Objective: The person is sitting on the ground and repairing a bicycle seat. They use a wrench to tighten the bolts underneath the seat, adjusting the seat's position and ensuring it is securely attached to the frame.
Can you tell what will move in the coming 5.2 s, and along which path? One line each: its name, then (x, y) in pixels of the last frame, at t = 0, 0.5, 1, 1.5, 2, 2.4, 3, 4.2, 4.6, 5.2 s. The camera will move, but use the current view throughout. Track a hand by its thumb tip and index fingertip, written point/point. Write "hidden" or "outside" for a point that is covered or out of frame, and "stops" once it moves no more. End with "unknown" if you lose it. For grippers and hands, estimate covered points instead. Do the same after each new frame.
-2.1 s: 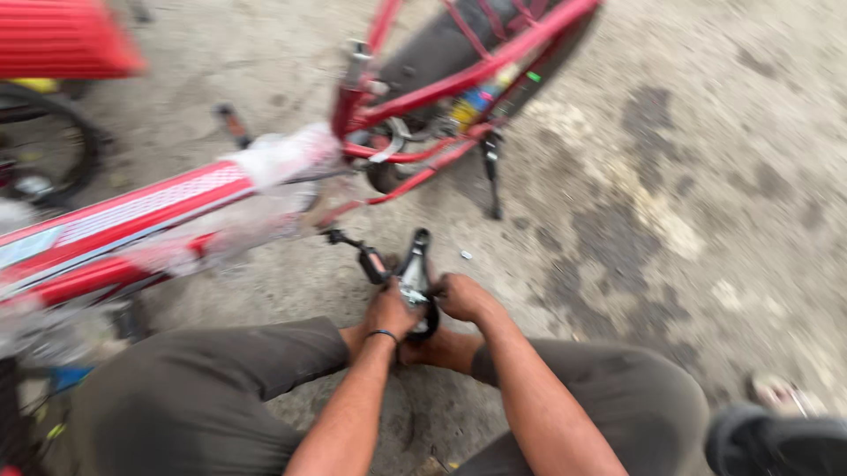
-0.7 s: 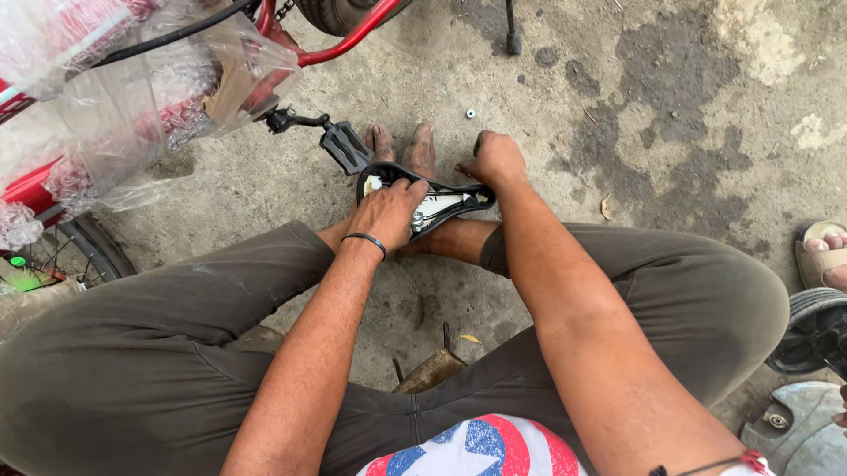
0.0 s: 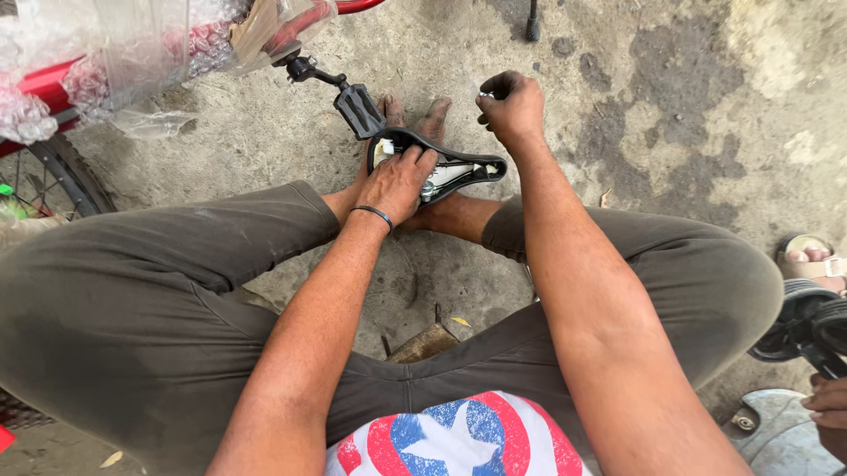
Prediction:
black bicycle seat: (431, 168) (417, 157) (422, 154) (423, 159) (424, 156) (426, 155) (426, 153) (420, 160) (421, 162) (425, 165)
left hand: (410, 179)/(428, 154) (414, 182)/(420, 143) (425, 182)/(416, 142) (434, 167)/(423, 143) (429, 160)/(423, 150) (432, 160)/(414, 146) (434, 170)/(424, 158) (437, 172)/(428, 158) (438, 176)/(427, 161) (442, 177)/(437, 165)
right hand: (483, 102)/(487, 94) (465, 116)/(461, 114) (427, 162)/(434, 161) (425, 156)/(437, 163) (428, 176)/(434, 168) (424, 177)/(434, 173) (431, 188)/(437, 174) (425, 154)/(433, 163) (423, 164)/(434, 169) (422, 163)/(441, 167)

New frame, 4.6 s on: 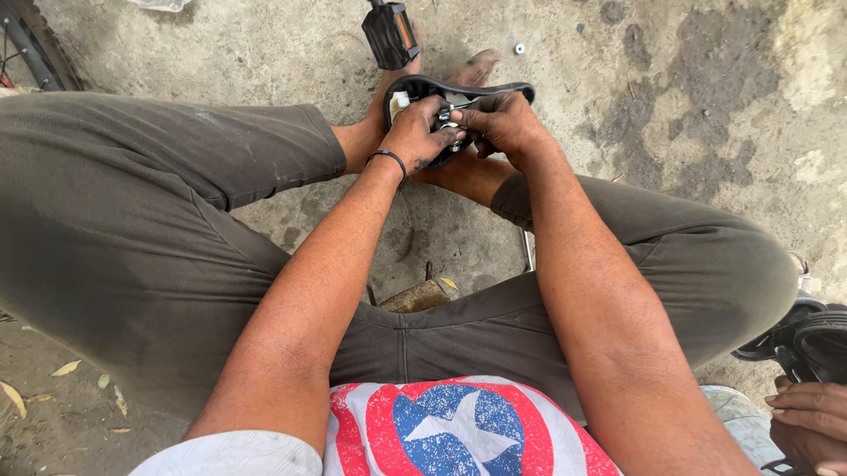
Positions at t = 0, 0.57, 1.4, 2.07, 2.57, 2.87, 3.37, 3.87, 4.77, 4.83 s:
silver clamp washer: hidden hidden hidden hidden hidden (482, 101) (469, 80) (454, 97) (504, 87) (504, 85)
left hand: (462, 132)/(451, 113) (466, 134)/(460, 120) (454, 115)/(453, 107) (446, 109)/(448, 107) (465, 128)/(448, 119) (463, 118)/(452, 111) (456, 103)/(456, 100) (465, 113)/(459, 99) (457, 94)/(455, 91) (456, 91)/(455, 91)
right hand: (452, 114)/(461, 123) (450, 113)/(469, 122) (456, 108)/(476, 110) (464, 117)/(468, 100) (461, 112)/(467, 97) (476, 119)/(461, 91) (472, 81)/(465, 62) (461, 90)/(461, 80) (502, 67)/(496, 62) (501, 71)/(496, 60)

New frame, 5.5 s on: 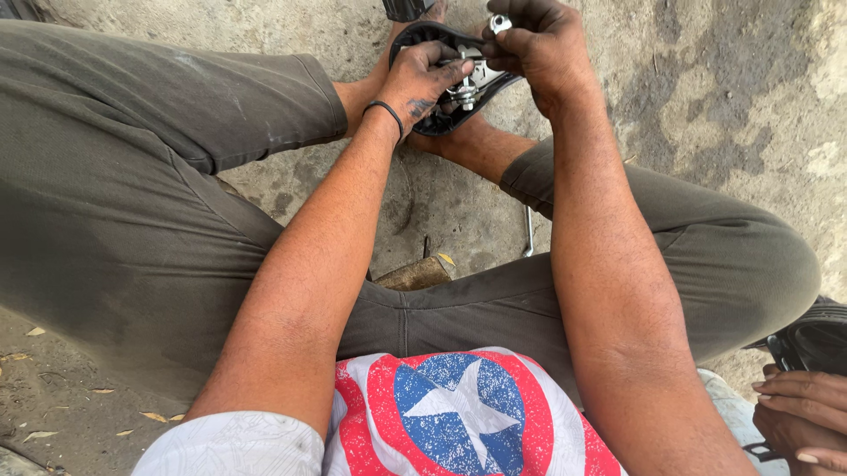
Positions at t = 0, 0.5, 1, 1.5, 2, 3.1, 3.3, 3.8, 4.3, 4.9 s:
silver clamp washer: (500, 24) (477, 55) (470, 51) (502, 67) hidden hidden (507, 38) (487, 38) (468, 48) (463, 63)
left hand: (470, 65)/(465, 61) (473, 70)/(467, 61) (469, 70)/(466, 59) (451, 64)/(462, 55) (446, 59)/(459, 54) (462, 66)/(459, 70) (458, 63)/(460, 68) (466, 72)/(464, 67) stops
right hand: (505, 34)/(498, 6) (489, 53)/(467, 42) (475, 47)/(471, 32) (491, 34)/(503, 35) (489, 42)/(501, 45) (481, 58)/(480, 53) (508, 37)/(498, 22) (496, 44)/(482, 20) (475, 41)/(472, 28) (477, 60)/(470, 49)

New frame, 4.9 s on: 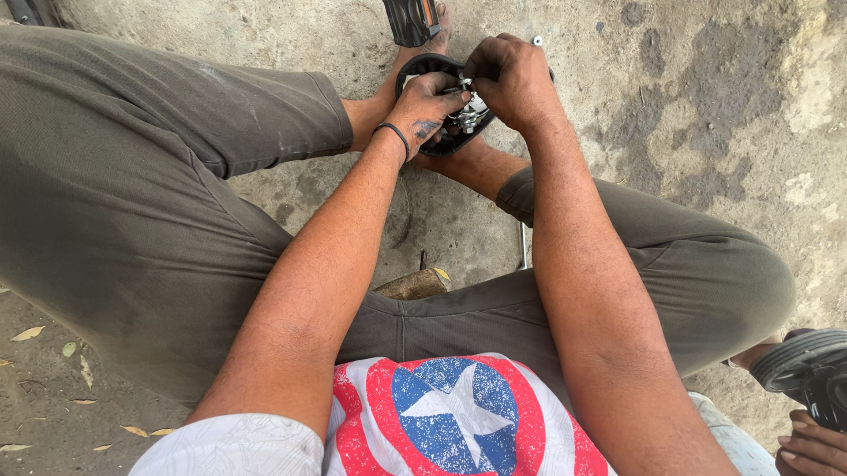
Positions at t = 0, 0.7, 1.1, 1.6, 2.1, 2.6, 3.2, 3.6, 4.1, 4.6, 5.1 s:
black bicycle seat: (459, 103) (458, 106) (460, 106) (460, 106) (467, 105) (472, 101) (456, 104) (460, 113) (471, 130) stops
left hand: (471, 95)/(467, 92) (471, 96)/(468, 94) (471, 97)/(467, 90) (466, 92)/(467, 90) (461, 96)/(460, 96) (470, 94)/(468, 95) (462, 97)/(465, 91) (470, 107)/(471, 99) (479, 119)/(481, 110) stops
right hand: (480, 81)/(474, 71) (476, 78)/(463, 78) (483, 77)/(472, 77) (488, 77)/(473, 79) (572, 38)/(569, 23) (535, 46)/(541, 36) (467, 89)/(473, 74) (471, 87)/(472, 80) (483, 100)/(488, 95) (483, 107)/(490, 103) (481, 108)/(495, 103)

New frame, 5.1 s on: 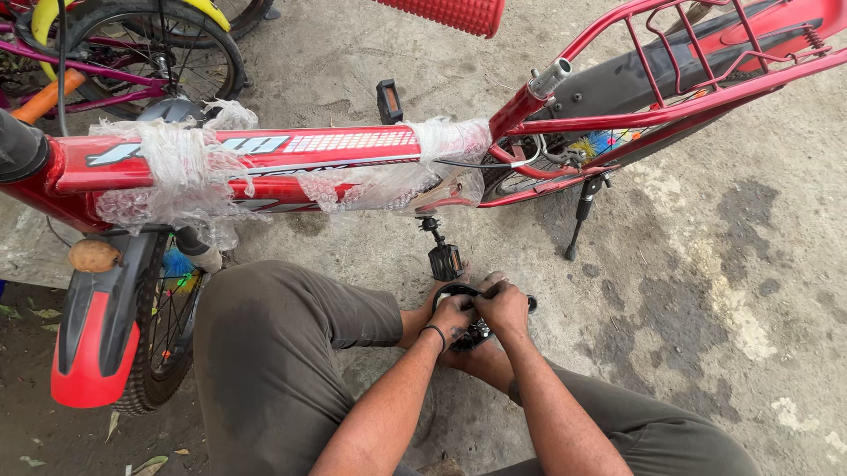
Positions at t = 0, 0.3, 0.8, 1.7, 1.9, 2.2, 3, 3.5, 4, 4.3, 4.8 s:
black bicycle seat: (471, 316) (474, 315) (471, 315) (471, 313) (473, 313) (473, 314) (474, 318) (474, 307) (482, 304) (517, 246) (550, 209)
left hand: (480, 310)/(482, 306) (480, 310)/(482, 304) (479, 307)/(478, 302) (480, 311)/(480, 305) (478, 313)/(478, 306) (479, 311)/(481, 306) (478, 313)/(477, 308) (486, 310)/(481, 304) (496, 307)/(486, 296) (506, 253)/(505, 248) (531, 221)/(530, 211)
right hand: (479, 299)/(488, 297) (478, 299)/(493, 300) (475, 297)/(486, 298) (475, 301)/(489, 304) (476, 300)/(490, 305) (476, 300)/(490, 305) (476, 300)/(491, 302) (484, 298)/(501, 301) (491, 281)/(501, 287) (568, 234)/(569, 238) (540, 254)/(569, 237)

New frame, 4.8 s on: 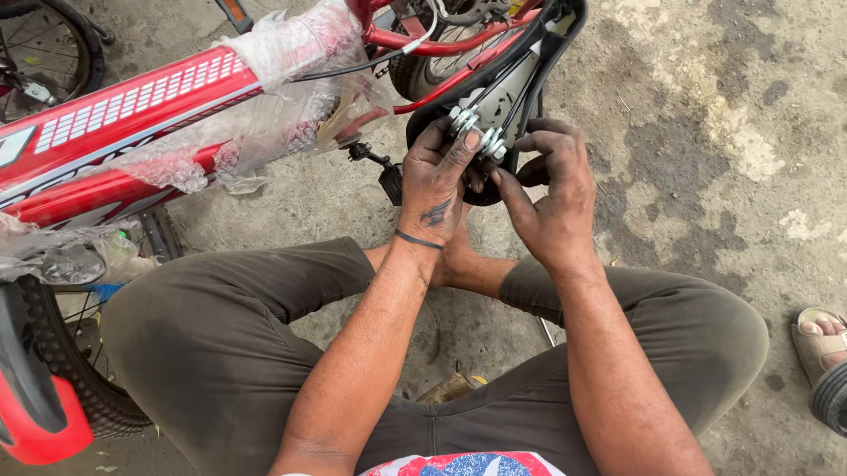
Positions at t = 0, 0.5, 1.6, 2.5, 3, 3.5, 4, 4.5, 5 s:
black bicycle seat: (492, 112) (499, 115) (500, 118) (496, 116) (509, 118) (513, 120) (501, 129) (452, 188) (427, 226)
left hand: (472, 137)/(472, 121) (483, 137)/(481, 128) (487, 140)/(484, 131) (486, 143)/(483, 130) (510, 168)/(499, 128) (510, 176)/(505, 132) (498, 174)/(502, 128) (467, 209)/(457, 181) (430, 228)/(434, 222)
right hand: (496, 175)/(523, 144) (503, 163)/(525, 138) (503, 166)/(526, 143) (505, 167)/(520, 152) (505, 163)/(519, 137) (500, 161)/(532, 150) (495, 170)/(518, 139) (468, 186)/(470, 185) (453, 229)/(450, 217)

